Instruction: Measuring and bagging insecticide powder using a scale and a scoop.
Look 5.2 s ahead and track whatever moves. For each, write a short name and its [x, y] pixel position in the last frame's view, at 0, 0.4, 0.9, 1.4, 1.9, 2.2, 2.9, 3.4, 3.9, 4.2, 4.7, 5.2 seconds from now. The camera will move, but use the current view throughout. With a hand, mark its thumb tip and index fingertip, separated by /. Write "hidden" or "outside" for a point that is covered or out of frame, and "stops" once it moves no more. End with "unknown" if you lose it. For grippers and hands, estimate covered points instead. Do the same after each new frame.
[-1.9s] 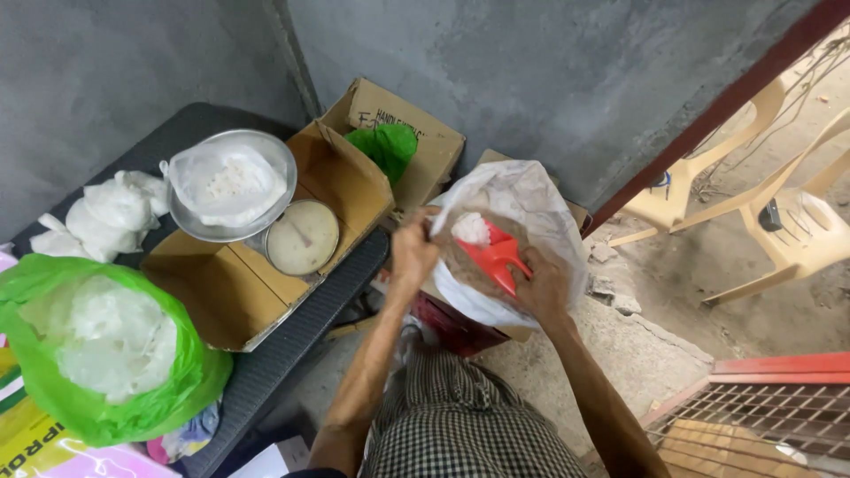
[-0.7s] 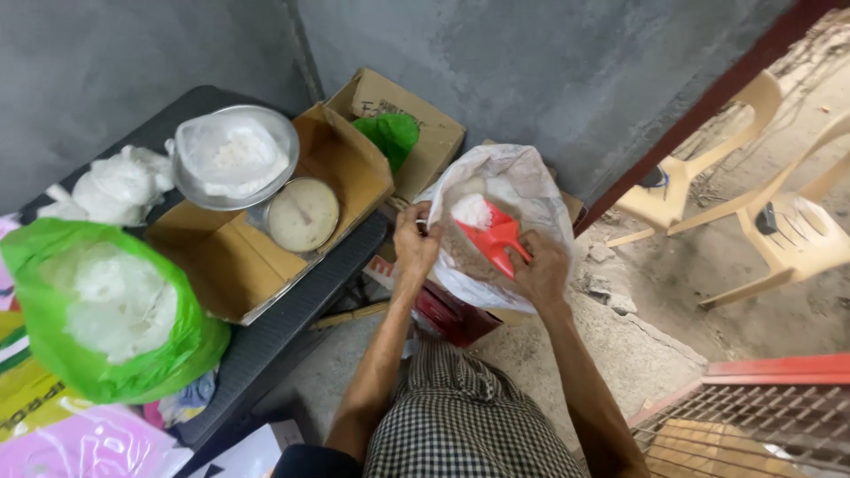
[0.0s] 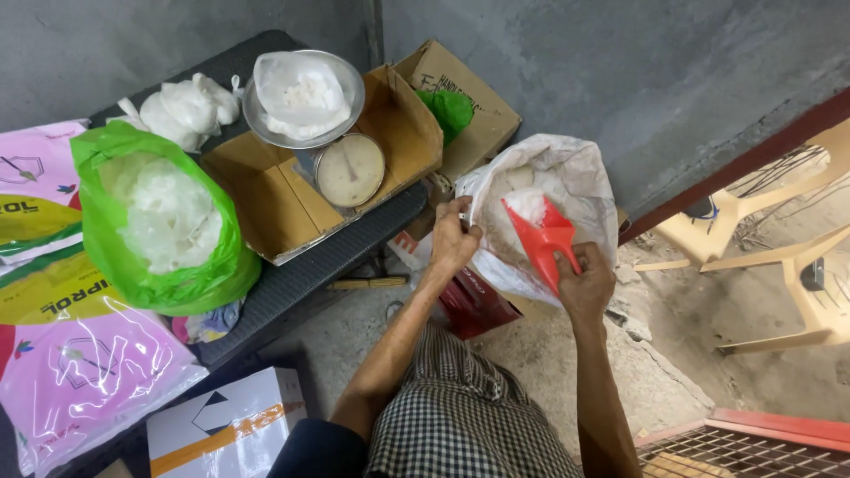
red plastic scoop: [541, 235] [549, 237] [557, 234] [509, 197] [358, 128] [325, 111] [311, 96] [314, 94] [356, 85] [444, 118] [550, 231] [539, 240]
clear plastic bag of white powder: [301, 96] [301, 96] [301, 96] [301, 96] [288, 110] [301, 115] [296, 117] [300, 118] [306, 113] [292, 98] [312, 109] [312, 109]
left hand: [475, 228]/[469, 199] [495, 227]/[498, 213] [489, 244]/[503, 210] [424, 209]/[414, 180] [255, 119]/[228, 103] [278, 97]/[280, 106] [266, 81]/[279, 87] [265, 85]/[279, 87] [259, 101]/[249, 85] [297, 129]/[264, 106] [512, 211]/[511, 212] [510, 210]/[515, 202]
right hand: [558, 254]/[571, 256] [565, 260]/[579, 261] [574, 256]/[588, 259] [534, 213]/[548, 211] [378, 135]/[391, 121] [339, 112]/[350, 95] [312, 96]/[308, 79] [327, 92]/[326, 78] [378, 102]/[389, 87] [475, 135]/[487, 128] [568, 230]/[573, 213] [522, 240]/[505, 217]

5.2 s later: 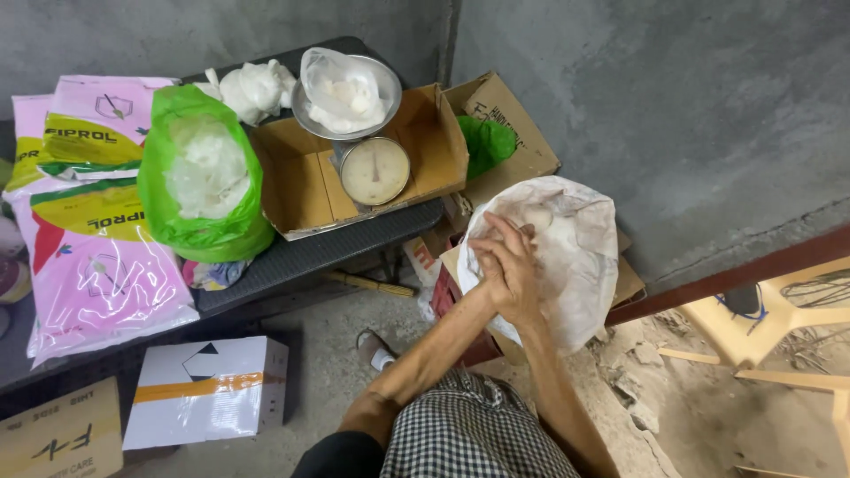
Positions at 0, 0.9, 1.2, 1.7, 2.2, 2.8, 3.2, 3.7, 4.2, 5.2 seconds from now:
red plastic scoop: [523, 262] [503, 276] stops
clear plastic bag of white powder: [343, 93] [343, 93] [343, 93] [343, 93] [330, 89] [322, 88] [308, 49] [288, 19] [326, 53] [319, 53]
left hand: [507, 228]/[515, 223] [529, 233]/[545, 255] [523, 250]/[519, 225] [411, 204]/[412, 186] [307, 106]/[292, 88] [290, 61]/[297, 69] outside outside outside outside
right hand: [491, 249]/[483, 225] [576, 229]/[562, 193] [526, 245]/[527, 226] [411, 193]/[413, 169] [376, 98]/[387, 79] [347, 65]/[356, 63] [348, 11]/[349, 7] outside [364, 109]/[378, 97] [349, 131]/[352, 88]

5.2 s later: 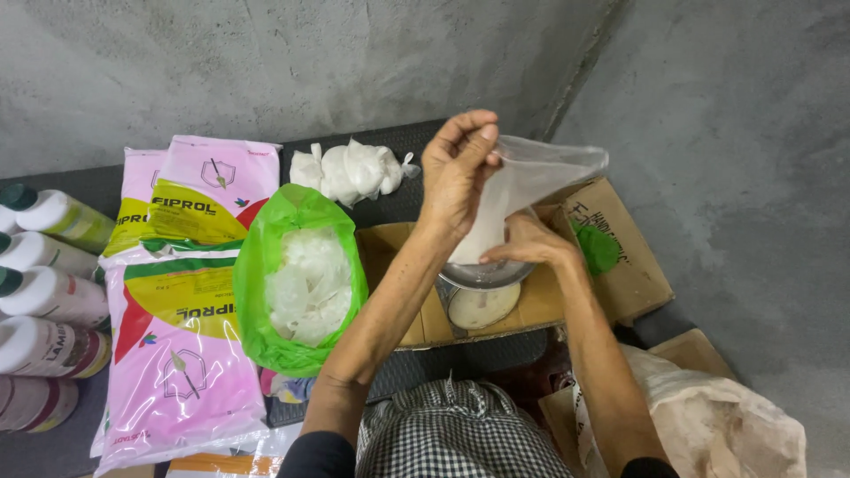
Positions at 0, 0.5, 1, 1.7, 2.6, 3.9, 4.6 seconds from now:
clear plastic bag of white powder: [497, 210] [480, 233] [490, 237] [486, 245] [526, 235] [483, 228] [478, 233]
left hand: [489, 131]/[490, 119] [470, 218]/[454, 154] [496, 238]/[497, 228] [485, 248]/[486, 225] [514, 199]/[515, 193] [478, 226]/[482, 224] [481, 235]/[481, 230]
right hand: [488, 264]/[494, 211] [484, 215]/[481, 200] [492, 197]/[500, 170] [579, 198]/[575, 195] [459, 254]/[447, 264] [473, 243]/[483, 226] [491, 230]/[496, 226]

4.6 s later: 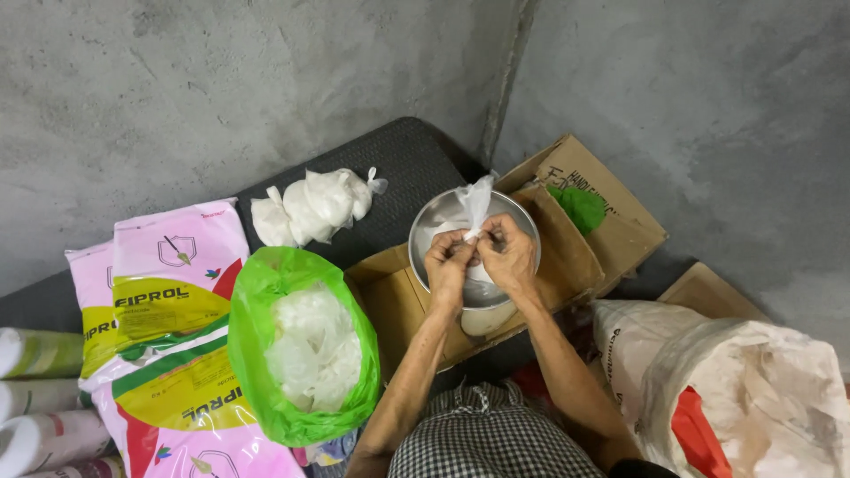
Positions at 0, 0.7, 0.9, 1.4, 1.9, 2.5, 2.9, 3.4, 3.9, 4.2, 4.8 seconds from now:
clear plastic bag of white powder: [473, 246] [476, 249] [471, 250] [474, 252] [468, 247] [484, 259] [467, 255] [459, 247] [297, 257] [252, 257] [282, 226]
left hand: [473, 240]/[472, 235] [466, 243]/[471, 236] [468, 244]/[469, 237] [472, 245]/[473, 240] [468, 244]/[471, 240] [484, 251]/[481, 244] [460, 248]/[465, 236] [430, 249]/[432, 238] [272, 276]/[294, 240] [246, 254]/[245, 250] [275, 215]/[273, 223]
right hand: [483, 234]/[486, 228] [478, 236]/[482, 233] [480, 233]/[484, 230] [485, 239]/[487, 236] [485, 253]/[487, 248] [504, 231]/[501, 219] [475, 251]/[477, 238] [470, 228]/[480, 227] [326, 209]/[322, 200] [275, 257]/[275, 245] [300, 217]/[301, 209]

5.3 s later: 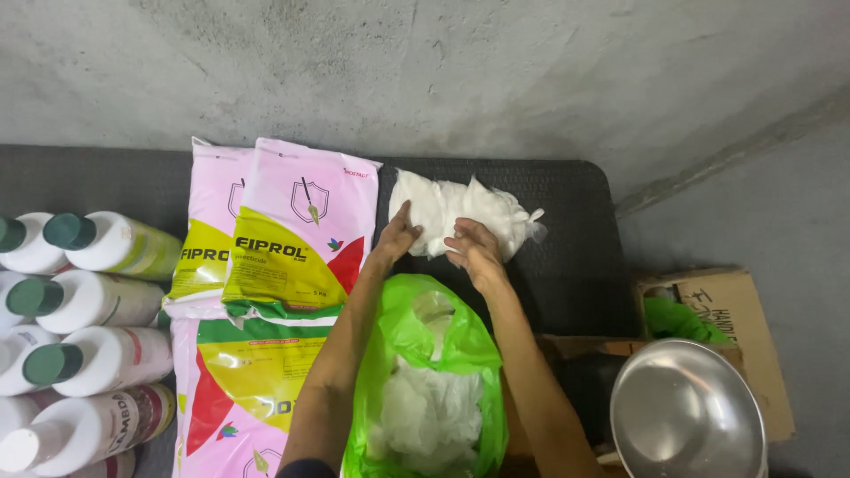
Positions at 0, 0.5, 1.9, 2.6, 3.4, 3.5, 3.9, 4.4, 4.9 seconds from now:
empty clear plastic bag: hidden hidden [419, 379] [414, 414] [461, 413] [454, 408] [456, 423] [462, 401] [433, 433]
left hand: [421, 228]/[405, 201] [355, 276]/[361, 258] [380, 392]/[378, 386] [376, 432]/[375, 382] [431, 429]/[428, 406] [413, 402]/[414, 392] [403, 420]/[402, 395] [412, 400]/[419, 389] [411, 392]/[410, 388]
right hand: [458, 234]/[457, 223] [494, 278]/[490, 269] [467, 350]/[469, 349] [458, 422]/[485, 397] [467, 420]/[448, 387] [501, 415]/[469, 391] [495, 424]/[485, 398] [520, 409]/[496, 393] [452, 440]/[456, 414]

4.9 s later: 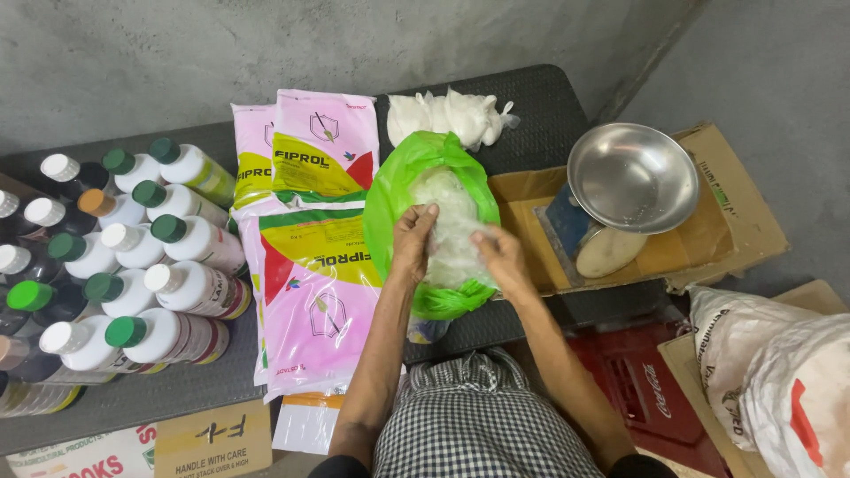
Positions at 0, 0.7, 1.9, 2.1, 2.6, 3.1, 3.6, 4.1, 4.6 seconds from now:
red plastic scoop: [805, 420] [805, 420] [805, 420] [805, 420] [805, 420] [792, 397] [720, 375] [789, 364] [778, 344]
empty clear plastic bag: [454, 244] [457, 245] [658, 342] [668, 352] [718, 345] [651, 297] [747, 287] stops
left hand: [429, 208]/[429, 212] [423, 216]/[433, 217] [628, 338]/[645, 308] [636, 348]/[656, 345] [669, 348]/[689, 336] [657, 309]/[645, 296] [796, 332]/[764, 291] [772, 328]/[772, 313] [768, 321]/[773, 309]
right hand: [470, 246]/[470, 233] [477, 252]/[477, 231] [715, 341]/[716, 339] [738, 368]/[745, 360] [742, 380]/[778, 364] [779, 395]/[786, 381] [739, 402]/[762, 394] [828, 391]/[831, 385] [809, 363]/[804, 353]

